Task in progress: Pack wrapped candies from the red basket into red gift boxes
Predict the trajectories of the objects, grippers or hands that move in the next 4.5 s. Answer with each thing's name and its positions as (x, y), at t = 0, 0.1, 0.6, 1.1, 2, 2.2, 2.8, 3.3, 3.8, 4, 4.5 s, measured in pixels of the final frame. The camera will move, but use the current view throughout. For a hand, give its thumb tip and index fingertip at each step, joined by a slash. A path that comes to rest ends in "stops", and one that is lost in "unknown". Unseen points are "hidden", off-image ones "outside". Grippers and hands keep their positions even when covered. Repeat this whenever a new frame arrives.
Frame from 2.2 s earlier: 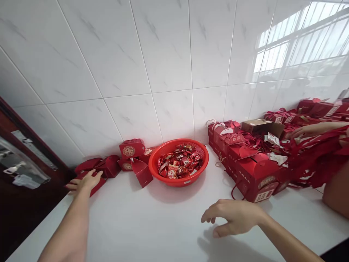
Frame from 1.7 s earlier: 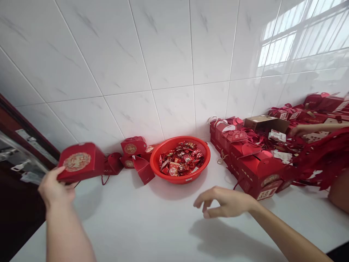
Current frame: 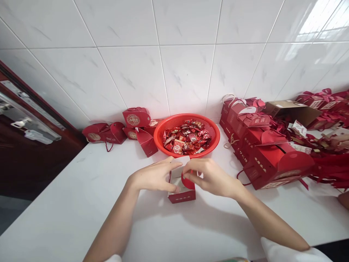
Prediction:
red gift box with gold emblem: (182, 185) (185, 186) (190, 185) (196, 185) (192, 180) stops
left hand: (180, 190)/(186, 172) (180, 196)/(188, 172) (191, 169)/(184, 181) (188, 200)/(183, 178) (175, 170)/(168, 168) (178, 152)/(177, 155) (179, 152)/(188, 139) (185, 139)/(189, 134) (191, 144)/(193, 136) (193, 145)/(193, 137) (191, 135)/(188, 132)
right hand: (188, 174)/(185, 178) (185, 186)/(184, 194) (194, 188)/(196, 180) (210, 198)/(204, 175) (202, 154)/(199, 150) (195, 136)/(194, 136) (191, 138)/(190, 133) (195, 133)/(192, 128) (196, 131)/(194, 128) (196, 130)/(194, 128) (194, 126)/(193, 127)

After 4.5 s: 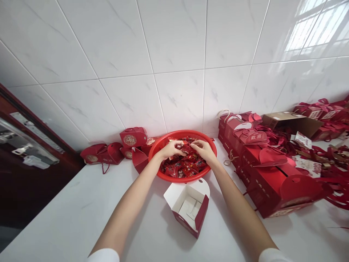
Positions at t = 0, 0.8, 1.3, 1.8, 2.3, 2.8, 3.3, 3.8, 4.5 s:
left hand: (187, 155)/(185, 151) (185, 152)/(189, 142) (186, 151)/(187, 139) (181, 145)/(186, 149) (188, 169)/(184, 168) (187, 150)/(184, 143) (188, 148)/(187, 146) (183, 169)/(195, 156) (185, 165)/(191, 163)
right hand: (190, 145)/(190, 146) (189, 145)/(189, 147) (200, 139)/(200, 143) (196, 140)/(199, 142) (195, 141)/(193, 141) (193, 141)/(188, 140) (191, 146)/(192, 145) (195, 139)/(196, 141) (196, 138)/(197, 141)

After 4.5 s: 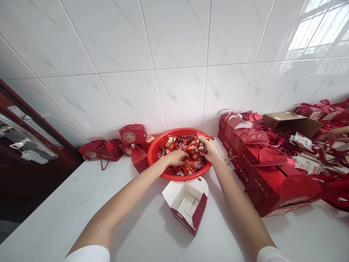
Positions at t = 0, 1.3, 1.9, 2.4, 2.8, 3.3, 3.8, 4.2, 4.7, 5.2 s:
red gift box with gold emblem: (187, 206) (187, 206) (187, 206) (187, 206) (187, 206) (187, 206) (187, 206) (188, 217) (189, 219) (190, 220)
handful of red wrapped candies: (202, 146) (200, 143) (197, 140) (187, 150) (183, 220) (183, 220) (183, 220) (183, 220) (183, 220) hidden
red candy packet with gold characters: hidden (183, 144) (171, 142) (164, 160) (150, 162) (157, 170) (188, 184) (177, 216) (179, 234) (179, 234)
left hand: (184, 163)/(190, 161) (186, 143)/(183, 132) (166, 141)/(167, 146) (159, 146)/(158, 157) (143, 147)/(141, 159) (156, 153)/(155, 164) (180, 187)/(172, 188) (172, 222)/(170, 201) (170, 224)/(171, 206) (170, 227)/(173, 205)
right hand: (196, 137)/(197, 140) (190, 144)/(195, 142) (188, 141)/(190, 141) (183, 151)/(186, 151) (181, 185)/(186, 189) (179, 165)/(178, 168) (191, 171)/(187, 168) (183, 184)/(181, 184) (199, 203)/(194, 200) (194, 204)/(194, 208)

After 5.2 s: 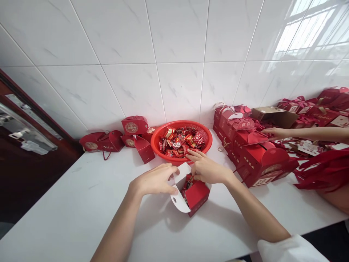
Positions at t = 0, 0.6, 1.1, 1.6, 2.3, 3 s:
red gift box with gold emblem: (191, 192) (191, 194) (192, 195) (192, 197) (200, 188) (237, 150)
left hand: (177, 193)/(177, 180) (177, 195)/(178, 181) (184, 210)/(188, 198) (188, 194)/(195, 182) (200, 185)/(192, 179) (185, 158)/(183, 161)
right hand: (195, 178)/(195, 181) (196, 195)/(193, 185) (202, 179)/(201, 172) (198, 191)/(197, 188) (192, 197)/(198, 179) (244, 147)/(235, 131)

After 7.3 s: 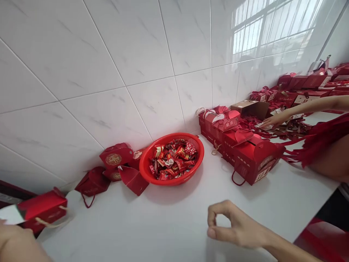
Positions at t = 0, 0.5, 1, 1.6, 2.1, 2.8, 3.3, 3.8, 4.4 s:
red gift box with beige rope handles: hidden hidden (168, 206) (185, 213) (192, 216) (191, 217) (196, 205) stops

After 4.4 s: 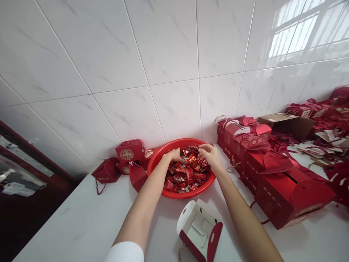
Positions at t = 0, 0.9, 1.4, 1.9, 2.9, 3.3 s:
white and red wrapped candy: hidden (187, 144) (196, 146) (195, 152) (191, 157) (189, 157)
left hand: (185, 164)/(182, 152) (186, 145)/(185, 148) (191, 148)/(189, 151) (191, 146)/(189, 149) (192, 150)/(190, 147) (169, 155)/(169, 155)
right hand: (199, 150)/(199, 148) (201, 147)/(202, 147) (195, 149)/(195, 150) (198, 147)/(197, 155) (192, 155)/(195, 161) (189, 156)/(194, 161)

